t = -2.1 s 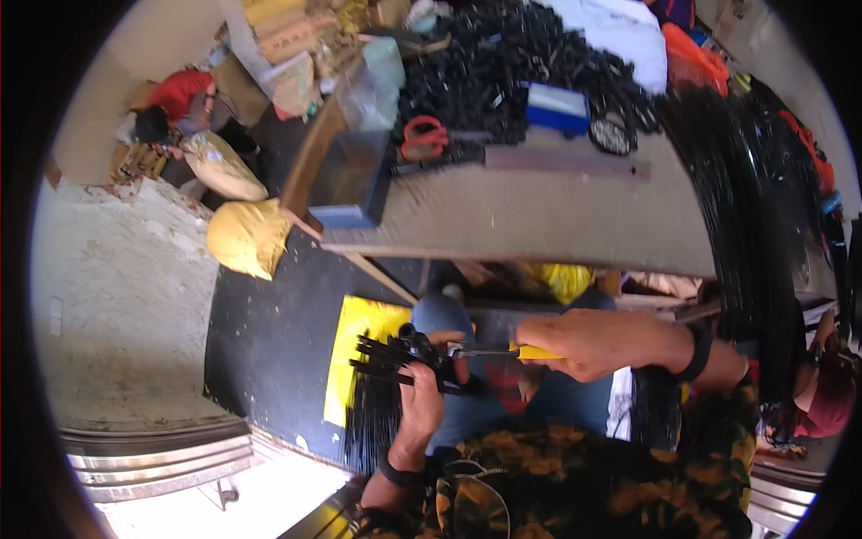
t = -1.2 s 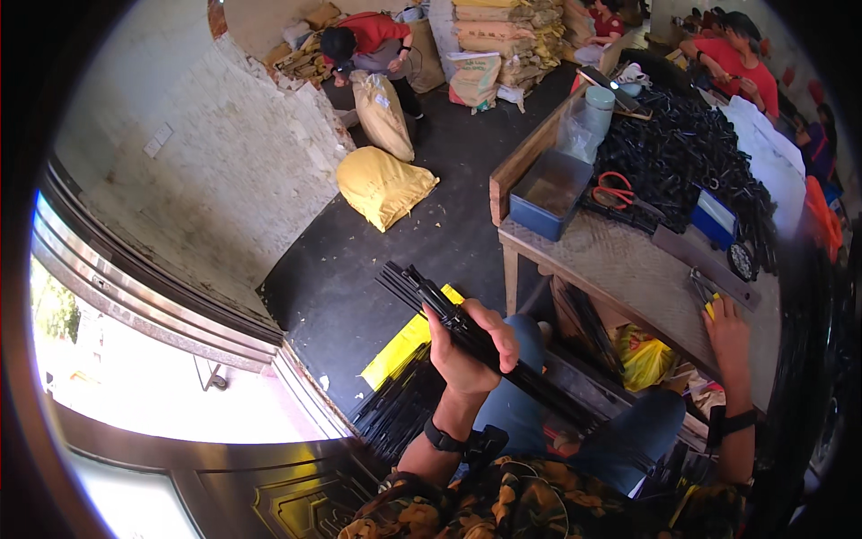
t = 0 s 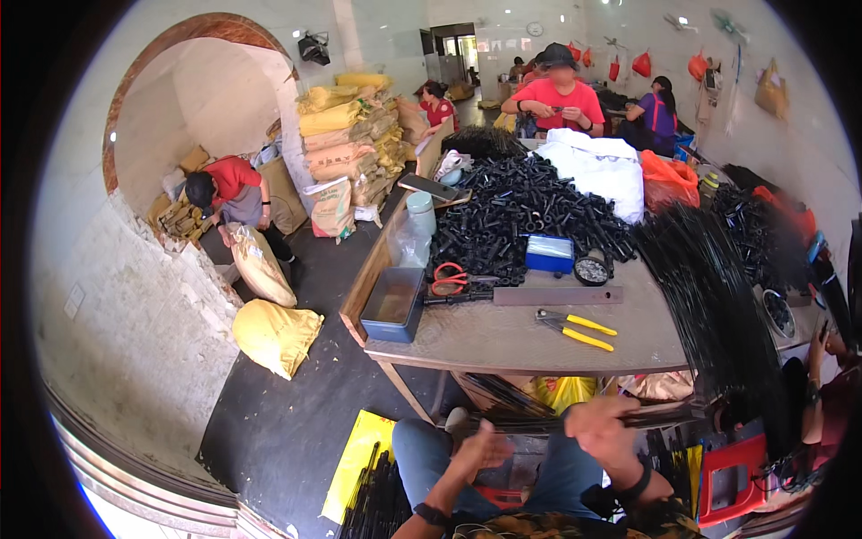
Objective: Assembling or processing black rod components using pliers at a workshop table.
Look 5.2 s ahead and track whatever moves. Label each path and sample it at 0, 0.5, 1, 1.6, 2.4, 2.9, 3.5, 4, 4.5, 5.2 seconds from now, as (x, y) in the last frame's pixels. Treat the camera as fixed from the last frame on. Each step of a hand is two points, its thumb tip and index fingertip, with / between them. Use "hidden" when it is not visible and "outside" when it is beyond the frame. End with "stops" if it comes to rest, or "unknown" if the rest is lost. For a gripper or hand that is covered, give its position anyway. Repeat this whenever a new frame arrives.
wired bundle of black umbrella ribs: (572, 420) (516, 441) (520, 411) (508, 405) (493, 401) (539, 395) (541, 395) (537, 395) (530, 399) (500, 419)
round black plastic hub: hidden hidden hidden hidden (511, 306) (552, 343) (553, 349) (544, 358) (529, 364) (480, 395)
left hand: (476, 423)/(501, 430) (510, 417)/(514, 399) (501, 395)/(511, 387) (496, 398)/(498, 380) (509, 384)/(505, 363) (556, 372)/(550, 355) (556, 373)/(551, 356) (539, 374)/(537, 358) (526, 379)/(522, 359) (476, 397)/(473, 390)
right hand: (587, 429)/(580, 434) (502, 421)/(500, 414) (523, 386)/(515, 383) (509, 390)/(509, 391) (517, 307)/(514, 301) (562, 348)/(556, 341) (552, 363)/(564, 345) (558, 361)/(556, 348) (543, 372)/(547, 341) (486, 412)/(497, 401)

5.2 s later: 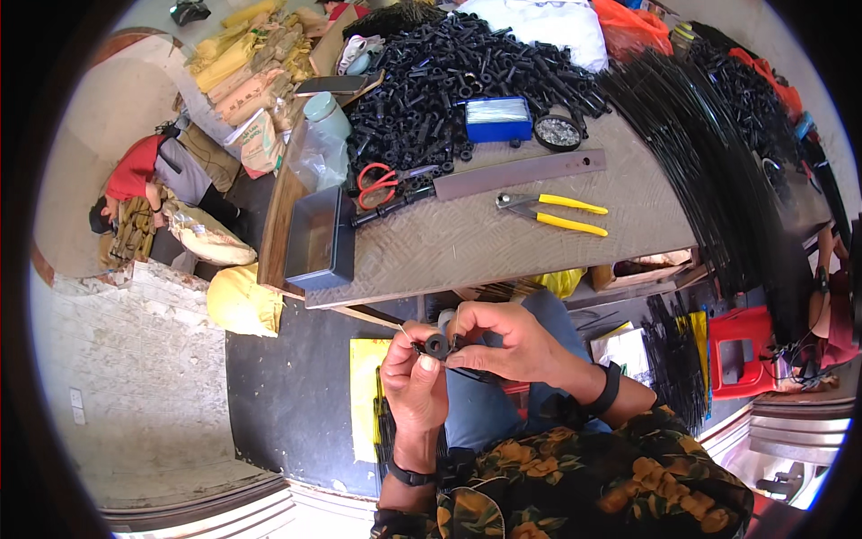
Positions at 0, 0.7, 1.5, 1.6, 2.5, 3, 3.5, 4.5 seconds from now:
yellow-handled pliers: (548, 210) (548, 210) (548, 210) (548, 210) (544, 209) (462, 298) (488, 331) (518, 382)
wired bundle of black umbrella ribs: (471, 372) (450, 391) (432, 385) (435, 391) (443, 397) (454, 395) (435, 393) (465, 412)
round black plastic hub: (436, 346) (429, 389) (401, 385) (397, 396) (430, 387) (444, 384) (423, 384) (454, 410)
left hand: (430, 355)/(428, 338) (423, 398)/(422, 381) (411, 387)/(405, 359) (407, 403)/(398, 366) (424, 408)/(455, 376) (438, 401)/(469, 382) (412, 400)/(453, 382) (495, 439)/(476, 381)
right hand: (450, 369)/(462, 346) (449, 405)/(452, 369) (442, 399)/(430, 382) (449, 392)/(441, 380) (554, 225)/(568, 208) (484, 360)/(477, 341) (523, 328)/(496, 306) (561, 384)/(534, 365)

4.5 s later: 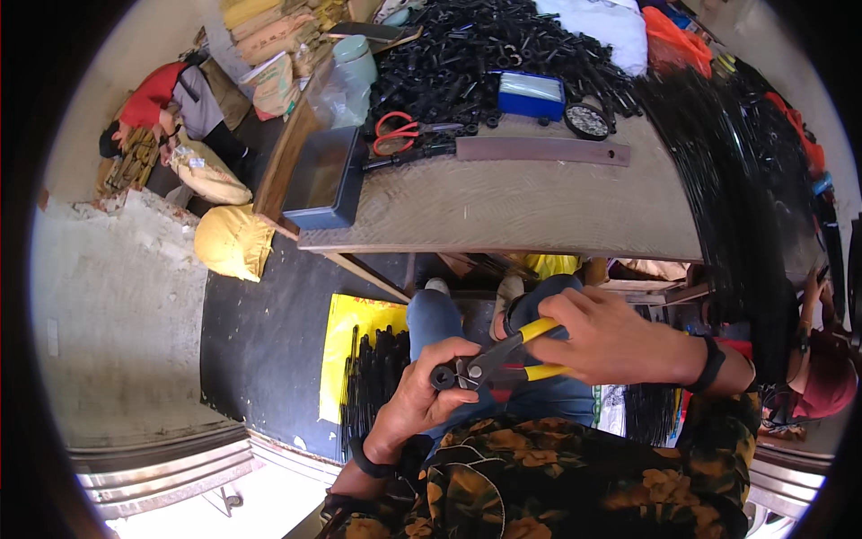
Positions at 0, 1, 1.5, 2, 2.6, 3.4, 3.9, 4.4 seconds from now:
yellow-handled pliers: (512, 357) (526, 383) (489, 336) (602, 107) (587, 103) (599, 87) (461, 300) (551, 313)
wired bundle of black umbrella ribs: (453, 381) (458, 381) (432, 349) (465, 346) (435, 332) (433, 341) (451, 345) (479, 362)
round black plastic hub: (442, 377) (449, 377) (421, 345) (459, 335) (431, 324) (426, 330) (442, 335) (469, 354)
left hand: (481, 414)/(468, 350) (481, 417)/(492, 356) (409, 353)/(442, 316) (456, 344)/(477, 318) (427, 327)/(455, 311) (418, 334)/(453, 315) (428, 344)/(468, 315) (459, 364)/(491, 343)
right hand: (554, 367)/(531, 342) (576, 408)/(542, 390) (511, 344)/(510, 328) (588, 138)/(590, 139) (597, 123)/(600, 114) (593, 115)/(599, 115) (477, 323)/(471, 303) (488, 362)/(490, 345)

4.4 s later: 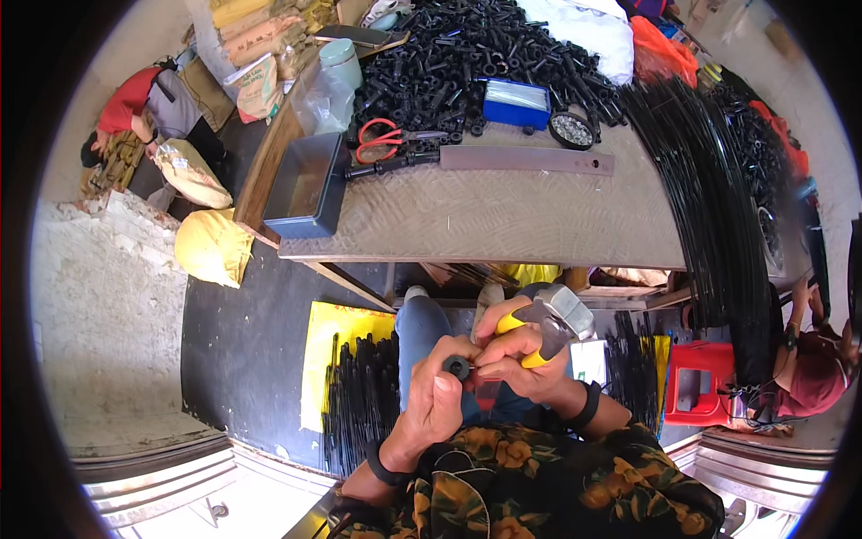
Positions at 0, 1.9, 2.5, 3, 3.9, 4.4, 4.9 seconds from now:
yellow-handled pliers: (539, 327) (494, 349) (485, 355) (511, 362) (579, 197) (586, 194) (586, 194)
wired bundle of black umbrella ribs: (466, 376) (424, 373) (420, 372) (424, 379) (247, 431) (340, 394) hidden
round black plastic hub: (457, 368) (413, 367) (408, 368) (413, 374) (149, 503) hidden hidden
left hand: (447, 379)/(477, 356) (399, 384)/(435, 358) (404, 378)/(433, 333) (396, 389)/(447, 360) (154, 516)/(125, 454) (349, 375)/(331, 358) (417, 336)/(419, 320)
right hand: (475, 376)/(477, 358) (530, 342)/(514, 318) (528, 354)/(524, 338) (552, 390)/(543, 368) (589, 221)/(588, 196) (650, 198)/(662, 185) (660, 196)/(664, 193)

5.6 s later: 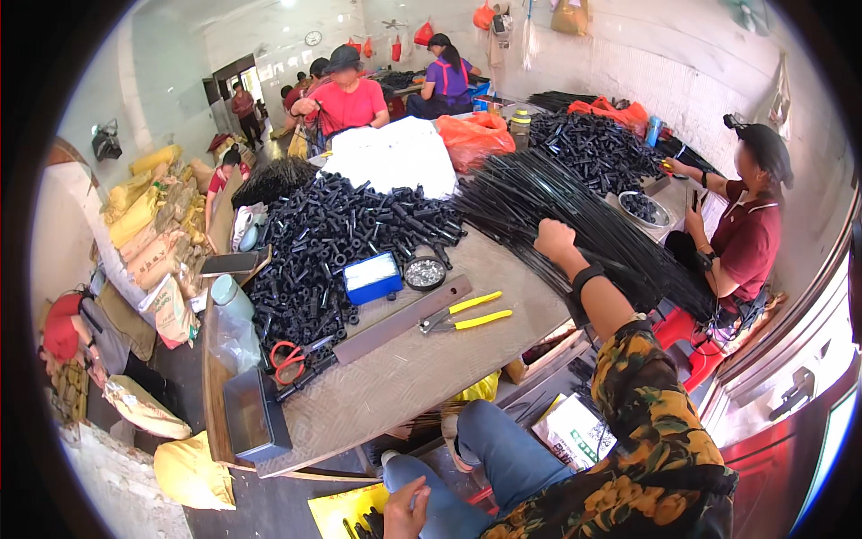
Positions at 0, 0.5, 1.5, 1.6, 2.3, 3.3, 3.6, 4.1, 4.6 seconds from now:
loose bunch of black umbrella ribs: (552, 229) (559, 163) (582, 74) (575, 60) (433, 161) (326, 369) (374, 370) (368, 376) (385, 371)
left hand: (426, 492)/(423, 481) (424, 497)/(421, 486) (438, 490)/(434, 479) (444, 482)/(441, 471) (440, 453)/(436, 434) (367, 406)/(382, 376) (420, 400)/(431, 372) (414, 415)/(405, 357) (437, 416)/(433, 360)
right hand: (541, 240)/(545, 232) (540, 173)/(557, 169) (594, 82)/(608, 95) (584, 86)/(586, 92) (444, 192)/(450, 185) (436, 458)/(416, 463) (455, 435)/(429, 434) (432, 433)/(415, 432) (445, 433)/(430, 427)

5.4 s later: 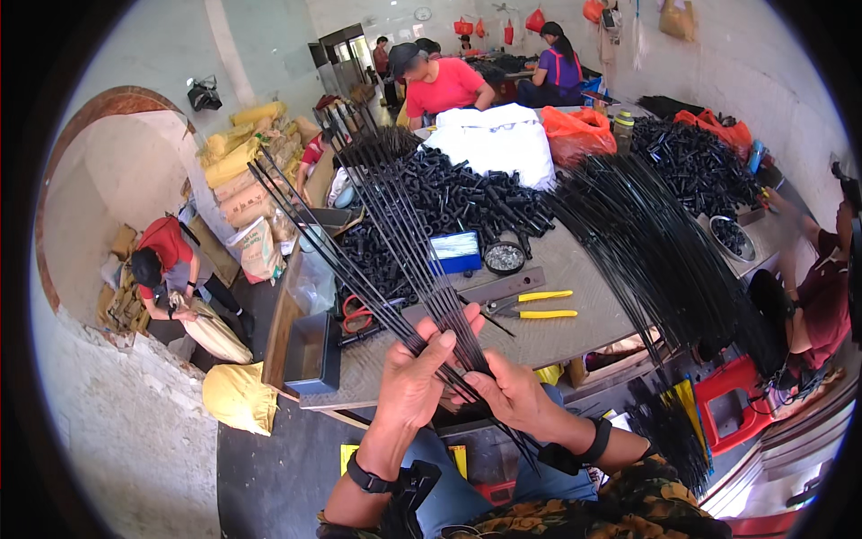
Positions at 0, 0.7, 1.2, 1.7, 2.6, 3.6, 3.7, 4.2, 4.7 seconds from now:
loose bunch of black umbrella ribs: (424, 317) (417, 322) (396, 336) (446, 306) (428, 361) (442, 337) (448, 334) (453, 330) (456, 329)
few spare black umbrella ribs: (438, 290) (515, 222) (613, 248) hidden hidden hidden hidden hidden hidden
left hand: (451, 336)/(462, 309) (458, 347)/(454, 314) (439, 359)/(435, 321) (481, 385)/(477, 352) (432, 300)/(444, 275) (469, 395)/(460, 351) (473, 391)/(462, 346) (467, 396)/(467, 344) (469, 400)/(470, 337)
right hand: (472, 377)/(466, 364) (540, 215)/(531, 223) (603, 273)/(612, 271) (487, 372)/(479, 386) (462, 426)/(454, 428) (499, 352)/(497, 345) (465, 263)/(474, 263) (462, 242)/(462, 239) (459, 228)/(460, 226)

